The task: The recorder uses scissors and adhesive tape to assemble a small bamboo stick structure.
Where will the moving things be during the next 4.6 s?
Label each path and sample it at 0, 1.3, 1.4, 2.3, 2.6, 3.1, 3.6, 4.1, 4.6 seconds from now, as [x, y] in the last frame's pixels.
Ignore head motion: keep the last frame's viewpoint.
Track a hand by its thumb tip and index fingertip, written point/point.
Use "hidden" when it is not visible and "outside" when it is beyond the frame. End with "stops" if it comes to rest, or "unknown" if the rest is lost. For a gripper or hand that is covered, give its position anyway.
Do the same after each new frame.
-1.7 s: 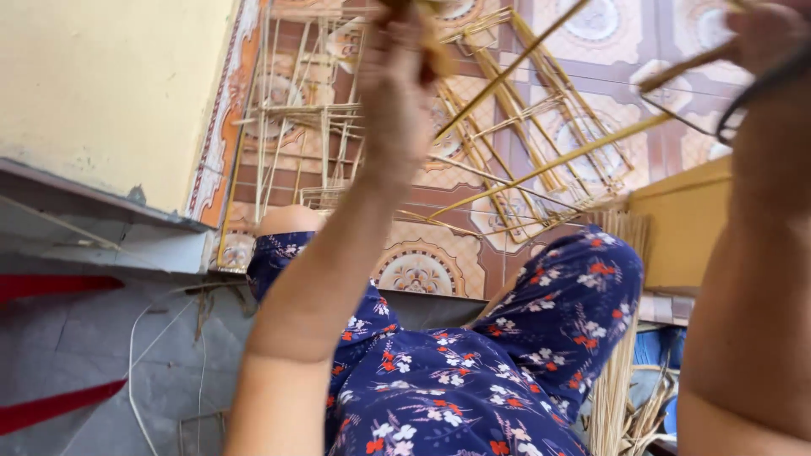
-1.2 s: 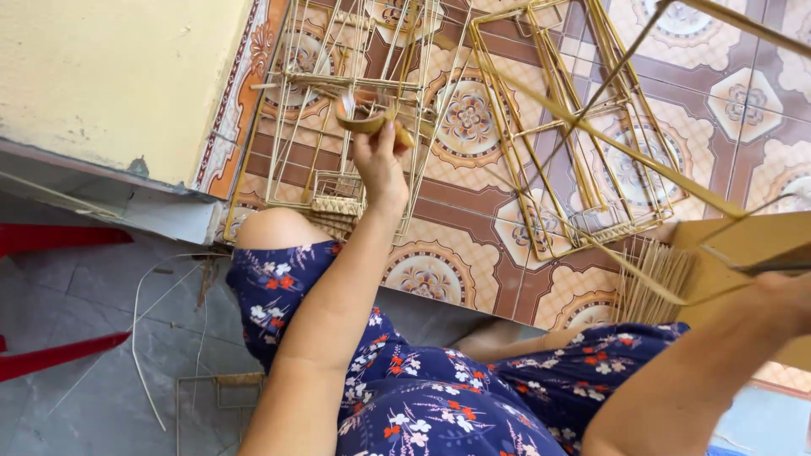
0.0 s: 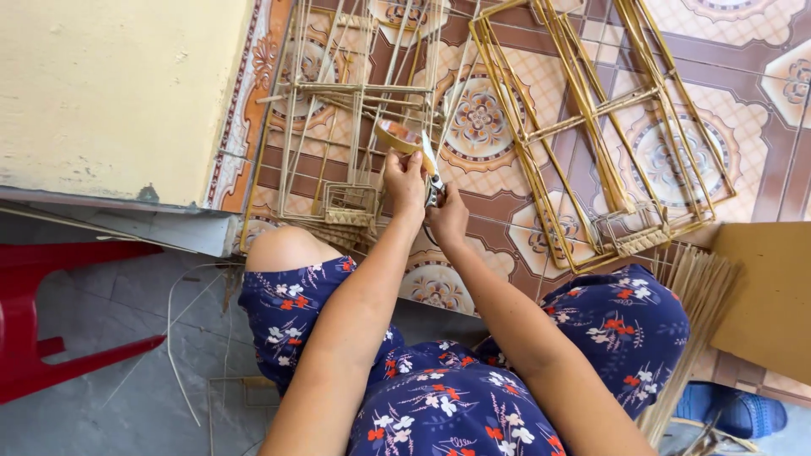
roll of tan adhesive tape: [404, 141] [465, 157] [467, 162] [474, 175] [465, 178] [452, 196] [482, 197] [477, 230] [452, 234]
black-handled metal scissors: [433, 190] [569, 320] [573, 329] [617, 194] [591, 258] [560, 271] [661, 300] [526, 193] [476, 206]
long rectangular wire frame: [444, 95] [531, 145] [539, 152] [563, 205] [564, 241] [538, 258] [546, 244] [518, 244] [518, 244]
left hand: [417, 151]/[413, 151] [479, 179]/[474, 170] [482, 183]/[476, 174] [446, 215]/[452, 205] [442, 228]/[451, 218] [434, 240]/[442, 226] [445, 227]/[457, 207] [432, 231]/[460, 203] [418, 233]/[449, 197]
right hand: [430, 205]/[438, 195] [537, 306]/[557, 294] [531, 319]/[551, 305] [599, 215]/[636, 193] [575, 291]/[597, 255] [543, 300]/[563, 278] [595, 264]/[624, 262] [489, 229]/[500, 198] [472, 253]/[461, 222]

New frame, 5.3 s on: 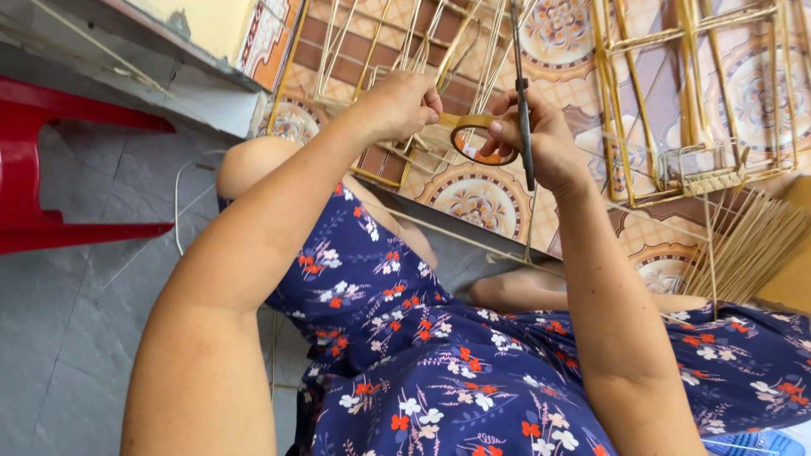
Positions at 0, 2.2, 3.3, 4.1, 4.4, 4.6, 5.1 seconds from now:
roll of tan adhesive tape: [485, 138] outside outside outside outside outside outside
black-handled metal scissors: [522, 92] hidden outside outside outside outside outside
long rectangular wire frame: [535, 177] [535, 177] [543, 164] [529, 152] [522, 136] [509, 124] [493, 91]
left hand: [434, 117]/[432, 113] [434, 92]/[429, 80] [454, 94]/[455, 90] [707, 165]/[706, 144] [681, 200]/[632, 186] [781, 242]/outside outside
right hand: [487, 130]/[493, 115] outside outside outside outside outside outside

